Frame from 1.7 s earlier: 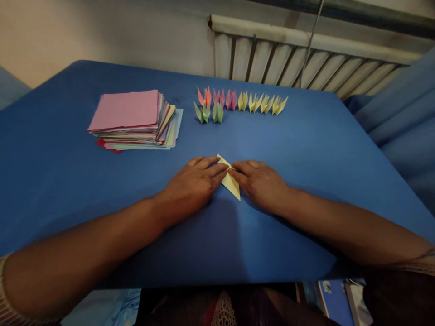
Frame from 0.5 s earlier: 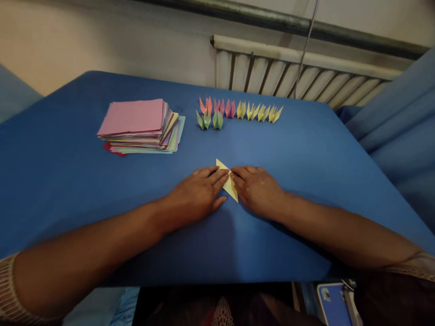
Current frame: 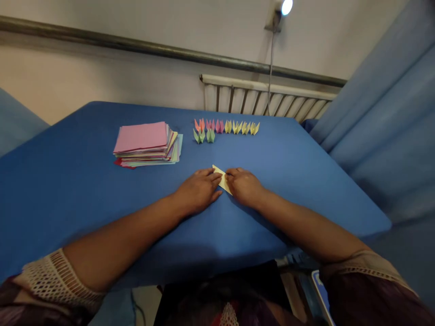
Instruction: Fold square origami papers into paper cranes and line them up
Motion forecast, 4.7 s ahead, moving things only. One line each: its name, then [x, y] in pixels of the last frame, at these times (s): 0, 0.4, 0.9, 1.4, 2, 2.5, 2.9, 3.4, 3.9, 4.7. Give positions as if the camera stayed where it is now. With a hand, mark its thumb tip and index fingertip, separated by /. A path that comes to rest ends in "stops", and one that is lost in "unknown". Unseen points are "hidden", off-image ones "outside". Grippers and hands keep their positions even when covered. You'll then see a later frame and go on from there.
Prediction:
folded yellow origami paper: [224, 180] [222, 181] [222, 181] [223, 181] [221, 180] [222, 181] [221, 181] [222, 181] [221, 181] [215, 173]
left hand: [221, 192]/[223, 181] [218, 194]/[221, 186] [218, 195]/[221, 182] [215, 195]/[218, 187] [216, 192]/[218, 187] [219, 196]/[223, 180] [217, 181]/[211, 175] [218, 180]/[214, 166] [220, 180]/[213, 161] [218, 174]/[213, 161]
right hand: [230, 182]/[226, 181] [229, 183]/[224, 180] [229, 185]/[226, 181] [230, 185]/[228, 181] [227, 188]/[222, 178] [227, 188]/[223, 178] [226, 187]/[223, 179] [226, 185]/[223, 178] [222, 177]/[223, 170] [217, 170]/[221, 159]

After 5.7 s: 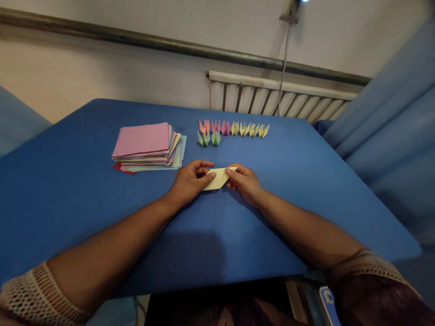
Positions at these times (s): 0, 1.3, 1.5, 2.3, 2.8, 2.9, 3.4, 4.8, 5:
folded yellow origami paper: [218, 178] [216, 171] [218, 171] [215, 170] [211, 166] [212, 167] [213, 167] [223, 178] [223, 180]
left hand: [219, 174]/[214, 167] [216, 169]/[219, 171] [217, 170]/[220, 171] [212, 170]/[213, 167] [208, 167]/[209, 164] [208, 167]/[209, 164] [210, 169]/[211, 165] [228, 193]/[230, 179] [233, 203]/[226, 166]
right hand: [223, 171]/[224, 174] [223, 173]/[225, 172] [227, 167]/[225, 172] [234, 162]/[227, 170] [227, 169]/[226, 172] [227, 170]/[226, 172] [226, 169]/[227, 172] [223, 176]/[227, 174] [223, 179]/[228, 175]

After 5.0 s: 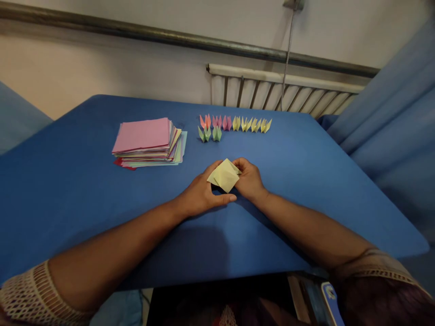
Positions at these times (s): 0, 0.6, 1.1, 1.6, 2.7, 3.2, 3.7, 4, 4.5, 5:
left hand: [234, 199]/[227, 162] [220, 180]/[216, 159] [217, 173]/[217, 168] [217, 177]/[216, 167] [218, 173]/[218, 168] [212, 162]/[216, 162] [215, 164]/[213, 161] [211, 163]/[212, 160] [216, 165]/[213, 164] [221, 168]/[218, 165]
right hand: [224, 175]/[229, 170] [226, 172]/[230, 170] [222, 175]/[217, 163] [225, 175]/[219, 163] [222, 172]/[226, 174] [223, 170]/[228, 172] [222, 173]/[226, 176] [221, 176]/[225, 178] [222, 173]/[225, 176] [222, 168]/[226, 173]

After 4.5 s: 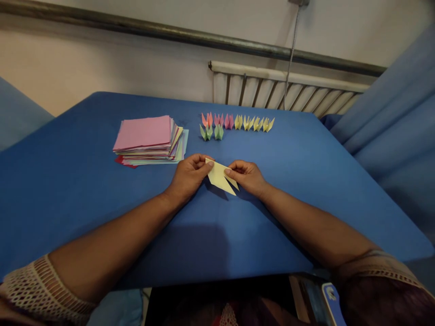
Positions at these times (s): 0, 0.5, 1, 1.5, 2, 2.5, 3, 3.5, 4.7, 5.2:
folded yellow origami paper: [220, 177] [221, 168] [221, 164] [219, 166] [220, 176] [221, 172] [221, 174] [219, 178] [221, 179] [220, 171]
left hand: [218, 163]/[214, 162] [223, 167]/[219, 164] [219, 164]/[218, 161] [221, 168]/[218, 164] [225, 176]/[221, 168] [217, 161]/[221, 167] [223, 171]/[218, 169] [226, 175]/[218, 174] [227, 183]/[223, 178] [222, 174]/[217, 167]
right hand: [224, 172]/[226, 175] [224, 167]/[227, 172] [223, 167]/[229, 174] [221, 169]/[227, 175] [220, 169]/[227, 173] [224, 166]/[228, 169] [224, 166]/[226, 170] [227, 162]/[226, 173] [231, 159]/[230, 172] [229, 161]/[229, 166]

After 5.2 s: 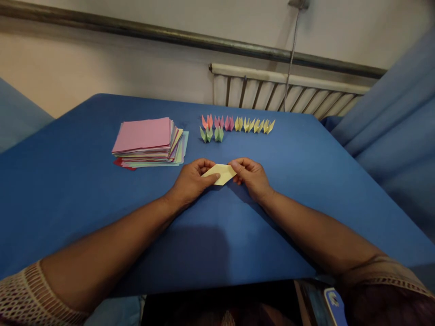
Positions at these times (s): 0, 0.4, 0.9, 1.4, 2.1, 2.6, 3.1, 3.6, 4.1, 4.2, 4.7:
left hand: [223, 177]/[217, 170] [218, 168]/[211, 160] [221, 170]/[211, 153] [215, 161]/[216, 167] [218, 164]/[213, 167] [219, 166]/[216, 170] [219, 165]/[216, 169] [214, 160]/[221, 164] [220, 171]/[214, 168] [219, 171]/[214, 168] [217, 182]/[221, 165]
right hand: [230, 163]/[229, 169] [225, 168]/[230, 175] [224, 170]/[227, 177] [222, 173]/[228, 179] [221, 175]/[226, 180] [223, 172]/[226, 178] [224, 173]/[225, 179] [226, 172]/[227, 178] [226, 168]/[231, 173] [226, 170]/[231, 174] [228, 177]/[231, 177]

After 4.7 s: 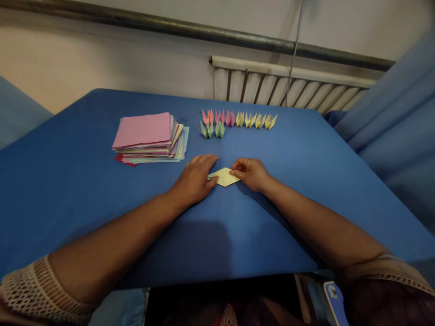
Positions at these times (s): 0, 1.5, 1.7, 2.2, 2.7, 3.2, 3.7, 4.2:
left hand: [218, 178]/[222, 160] [233, 209]/[233, 178] [232, 210]/[232, 178] [217, 201]/[208, 171] [224, 185]/[227, 179] [223, 179]/[223, 181] [221, 178]/[222, 179] [222, 186]/[226, 183]
right hand: [229, 173]/[232, 173] [237, 190]/[229, 176] [238, 194]/[231, 179] [240, 191]/[234, 182] [235, 186]/[232, 180] [232, 179]/[232, 180] [237, 179]/[233, 179] [238, 186]/[235, 187]

